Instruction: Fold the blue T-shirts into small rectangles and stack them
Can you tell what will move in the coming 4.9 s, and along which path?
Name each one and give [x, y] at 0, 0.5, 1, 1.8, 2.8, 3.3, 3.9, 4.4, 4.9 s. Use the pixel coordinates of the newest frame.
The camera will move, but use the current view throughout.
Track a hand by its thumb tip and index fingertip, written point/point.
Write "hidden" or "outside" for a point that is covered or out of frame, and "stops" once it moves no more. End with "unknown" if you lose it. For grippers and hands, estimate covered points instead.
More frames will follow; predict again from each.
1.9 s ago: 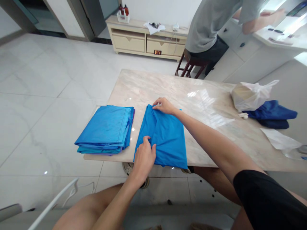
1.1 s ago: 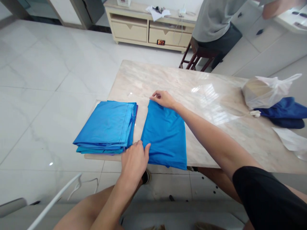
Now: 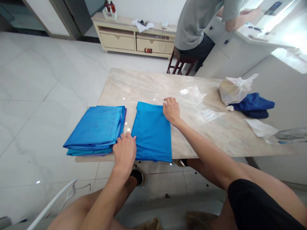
left hand: [133, 136]/[129, 138] [148, 140]/[145, 127] [137, 154]/[134, 145] [148, 148]/[148, 135] [152, 145]/[145, 136] [148, 151]/[143, 142] [148, 144]/[141, 141] [157, 136]/[152, 129] [153, 132]/[149, 120]
right hand: [164, 104]/[162, 101] [169, 104]/[172, 98] [171, 160]/[165, 150] [156, 105]/[156, 106] [163, 103]/[161, 101] [152, 104]/[152, 99] [163, 108]/[162, 106] [166, 112]/[166, 109] [164, 109]/[165, 109]

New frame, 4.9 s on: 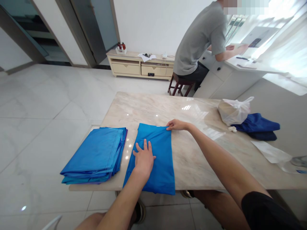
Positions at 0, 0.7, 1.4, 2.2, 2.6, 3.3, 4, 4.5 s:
bright blue T-shirt: [153, 157] [154, 155] [153, 156] [154, 163] [155, 161] [156, 161] [165, 143] [167, 155]
left hand: [153, 155]/[150, 142] [154, 154]/[147, 143] [142, 162]/[135, 158] [136, 160]/[135, 156] [136, 148]/[137, 146] [147, 149]/[142, 155] [141, 137]/[137, 140] [140, 140]/[135, 144]
right hand: [165, 131]/[166, 130] [159, 128]/[161, 122] [147, 143]/[149, 132] [151, 156]/[150, 143] [176, 150]/[175, 146] [168, 152]/[173, 155] [190, 133]/[192, 136] [190, 134]/[191, 138]

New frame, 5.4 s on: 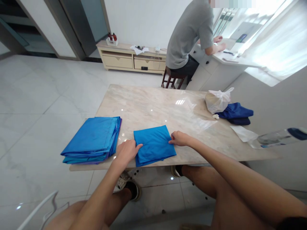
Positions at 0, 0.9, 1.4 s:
bright blue T-shirt: [154, 145] [161, 146] [112, 137]
left hand: [141, 144]/[134, 149] [154, 141]/[150, 139] [95, 127]/[102, 126]
right hand: [170, 143]/[172, 142] [170, 137]/[172, 133] [169, 149]/[169, 142]

